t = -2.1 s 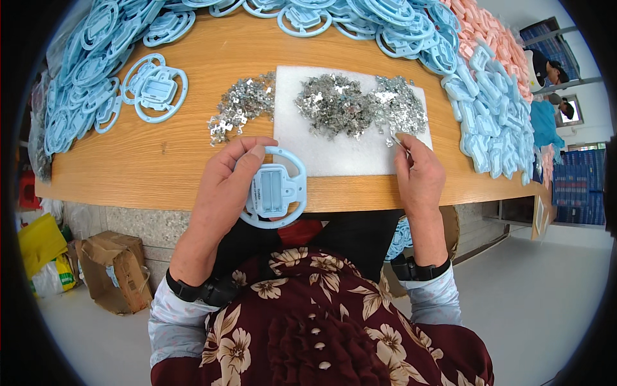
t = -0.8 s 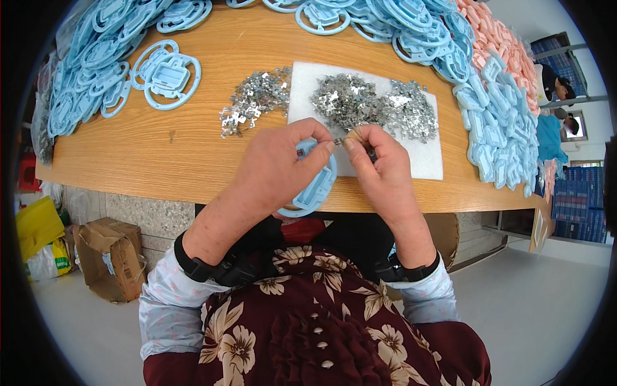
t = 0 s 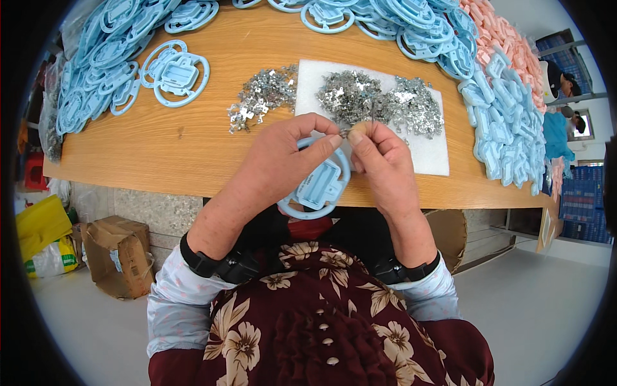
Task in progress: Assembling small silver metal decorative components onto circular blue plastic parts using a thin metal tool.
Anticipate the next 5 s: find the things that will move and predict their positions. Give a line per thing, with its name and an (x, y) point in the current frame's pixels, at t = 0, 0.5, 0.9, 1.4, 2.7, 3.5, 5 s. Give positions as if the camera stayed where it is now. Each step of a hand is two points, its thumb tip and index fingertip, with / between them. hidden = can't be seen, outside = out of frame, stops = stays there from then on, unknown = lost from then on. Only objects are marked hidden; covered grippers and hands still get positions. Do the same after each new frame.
light blue plastic steering wheel part: (314, 179) (305, 183) (295, 180) (287, 153) (250, 196) (286, 191) (285, 181)
thin metal screwdriver tool: (373, 118) (372, 147) (371, 137) hidden (288, 121) (327, 114) (343, 157)
small silver metal contact: (344, 133) (340, 146) (349, 153) (335, 169) (272, 141) (308, 143) (310, 165)
left hand: (332, 142)/(329, 140) (329, 151)/(325, 150) (311, 144)/(312, 141) (265, 119)/(278, 110) (248, 155)/(255, 159) (280, 148)/(291, 148) (285, 135)/(288, 139)
right hand: (354, 135)/(349, 144) (349, 151)/(353, 151) (358, 155)/(362, 151) (345, 166)/(341, 164) (276, 140)/(290, 139) (312, 133)/(320, 145) (314, 161)/(321, 155)

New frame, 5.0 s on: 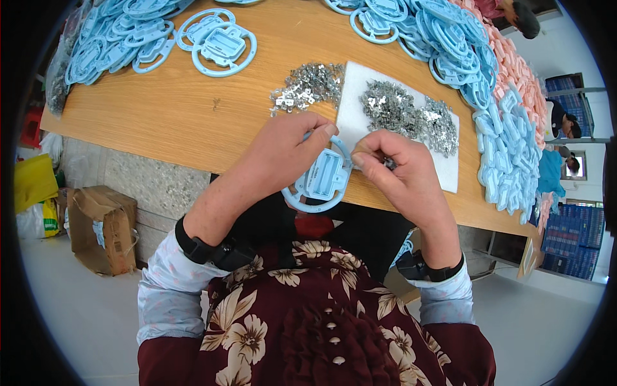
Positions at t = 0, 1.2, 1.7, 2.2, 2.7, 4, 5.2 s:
thin metal screwdriver tool: (385, 160) (348, 168) (362, 163) (341, 185) (348, 189) (344, 167) (343, 162)
left hand: (330, 129)/(326, 133) (328, 136)/(328, 145) (327, 133)/(326, 146) (328, 133)/(325, 145) (328, 132)/(328, 139) (331, 135)/(328, 128) (330, 143)/(329, 134)
right hand: (358, 159)/(362, 155) (342, 167)/(346, 162) (345, 161)/(349, 158) (348, 178)/(339, 161) (357, 187)/(345, 162) (340, 195)/(358, 175) (339, 193)/(360, 175)

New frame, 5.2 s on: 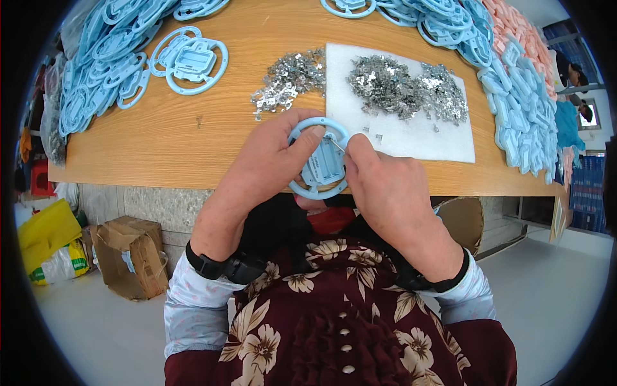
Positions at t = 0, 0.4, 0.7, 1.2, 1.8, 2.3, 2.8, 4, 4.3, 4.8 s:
thin metal screwdriver tool: (340, 148) (350, 143) (365, 140) (362, 131) (362, 128) (339, 146) (330, 139) (342, 138) (349, 116) (354, 128)
left hand: (321, 131)/(322, 121) (326, 133)/(318, 117) (325, 133)/(315, 118) (325, 129)/(317, 117) (321, 121)/(319, 115) (304, 113)/(310, 113) (309, 114)/(316, 116) (316, 131)/(322, 120) (319, 132)/(322, 119) (309, 123)/(323, 115)
right hand: (343, 181)/(360, 159) (356, 162)/(369, 151) (372, 150)/(376, 145) (369, 141)/(364, 129) (359, 138)/(358, 126) (340, 150)/(337, 138) (340, 139)/(340, 130) (338, 136)/(342, 130) (344, 129)/(345, 118) (343, 141)/(342, 120)

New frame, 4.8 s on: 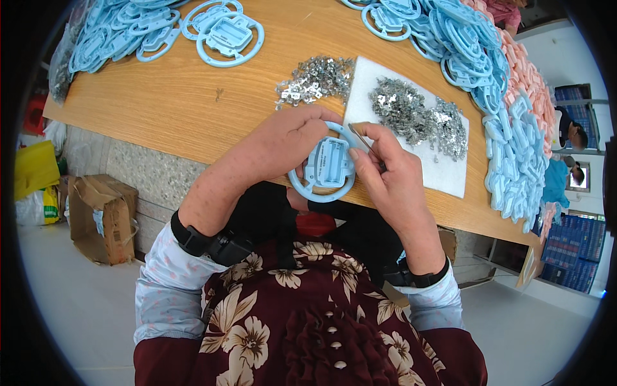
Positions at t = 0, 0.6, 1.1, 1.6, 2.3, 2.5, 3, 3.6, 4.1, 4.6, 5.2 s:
light blue plastic steering wheel part: (325, 162) (323, 166) (322, 165) (320, 166) (321, 164) (320, 165) (320, 164) (316, 165) (348, 168) (326, 146) (341, 146)
thin metal screwdriver tool: (367, 146) (357, 132) (360, 141) (332, 152) hidden hidden hidden hidden (399, 138) (362, 154) hidden
left hand: (327, 130)/(339, 126) (330, 138)/(332, 127) (318, 126)/(325, 124) (317, 124)/(326, 125) (315, 121)/(324, 125) (315, 122)/(325, 125) (315, 130)/(325, 127) (313, 142)/(324, 129) (332, 142)/(353, 124) (338, 128)/(357, 112) (354, 129)/(364, 120)
right hand: (354, 155)/(357, 135) (345, 145)/(349, 143) (348, 152)/(352, 145) (332, 164)/(335, 151) (357, 165)/(344, 149) (359, 164)/(349, 148) (361, 167)/(348, 150) (355, 169)/(345, 145) (391, 154)/(377, 143) (369, 168)/(364, 140) (345, 205)/(363, 176)

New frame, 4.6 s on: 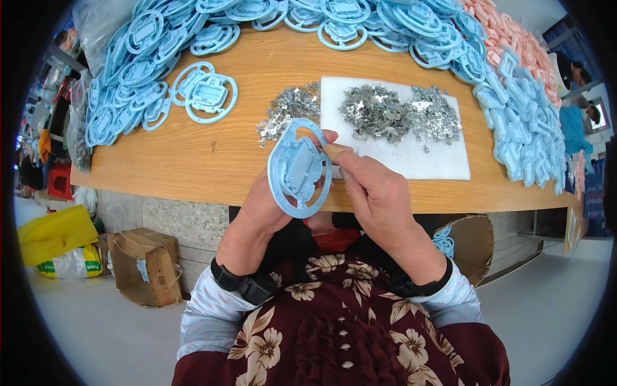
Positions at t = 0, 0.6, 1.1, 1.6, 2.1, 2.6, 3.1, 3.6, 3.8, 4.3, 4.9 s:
light blue plastic steering wheel part: (300, 168) (316, 164) (318, 209) (327, 203) (331, 209) (320, 186) (320, 189) (324, 189) (329, 191) (333, 199) (296, 214)
thin metal screwdriver tool: (336, 166) hidden hidden hidden (366, 154) (363, 154) (333, 174) (368, 156) (379, 156) (381, 187) (384, 171)
small silver metal contact: hidden (368, 160) (368, 160) (370, 156) (353, 169) (340, 164) hidden hidden hidden hidden hidden
left hand: (302, 151)/(323, 130) (317, 147)/(336, 134) (317, 194)/(321, 182) (326, 171)/(333, 167) (350, 179)/(348, 181) (307, 150)/(317, 150) (307, 150)/(317, 151) (311, 154)/(326, 150) (319, 173)/(334, 150) (324, 175)/(345, 164) (287, 192)/(305, 173)
right hand: (348, 177)/(333, 153) (333, 214)/(338, 186) (368, 194)/(368, 187) (374, 154)/(377, 158) (362, 168)/(366, 168) (347, 168)/(351, 164) (339, 177)/(336, 169) (353, 168)/(347, 165) (357, 166)/(347, 174) (351, 182)/(354, 164) (351, 179)/(348, 164)

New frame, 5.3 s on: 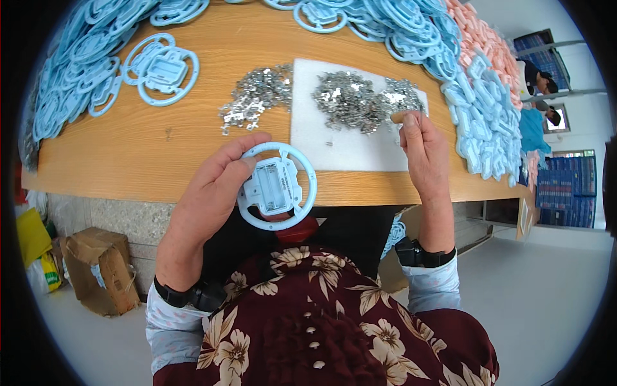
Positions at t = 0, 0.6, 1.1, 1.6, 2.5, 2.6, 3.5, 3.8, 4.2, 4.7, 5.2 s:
light blue plastic steering wheel part: (276, 186) (286, 164) (294, 173) stops
thin metal screwdriver tool: (351, 157) (338, 147) (326, 138) (305, 138) (321, 171) (325, 166) (326, 156) (320, 152) (311, 147) (304, 153) (295, 151)
small silver metal contact: hidden (397, 139) (311, 156) (299, 156) hidden hidden hidden hidden hidden hidden hidden
left hand: (252, 162)/(266, 141) (267, 136)/(274, 127) (282, 138)/(286, 133) (283, 141)/(288, 133) (288, 138)/(288, 135) (288, 137)/(288, 134) (287, 135)/(287, 131) (285, 135)/(286, 132) stops
right hand: (402, 120)/(395, 126) (397, 145)/(400, 140) (319, 158)/(329, 153) (307, 152)/(320, 151) (316, 183)/(311, 155) (319, 180)/(313, 151) (327, 163)/(317, 143) (326, 173)/(306, 152) (305, 158)/(310, 150) stops

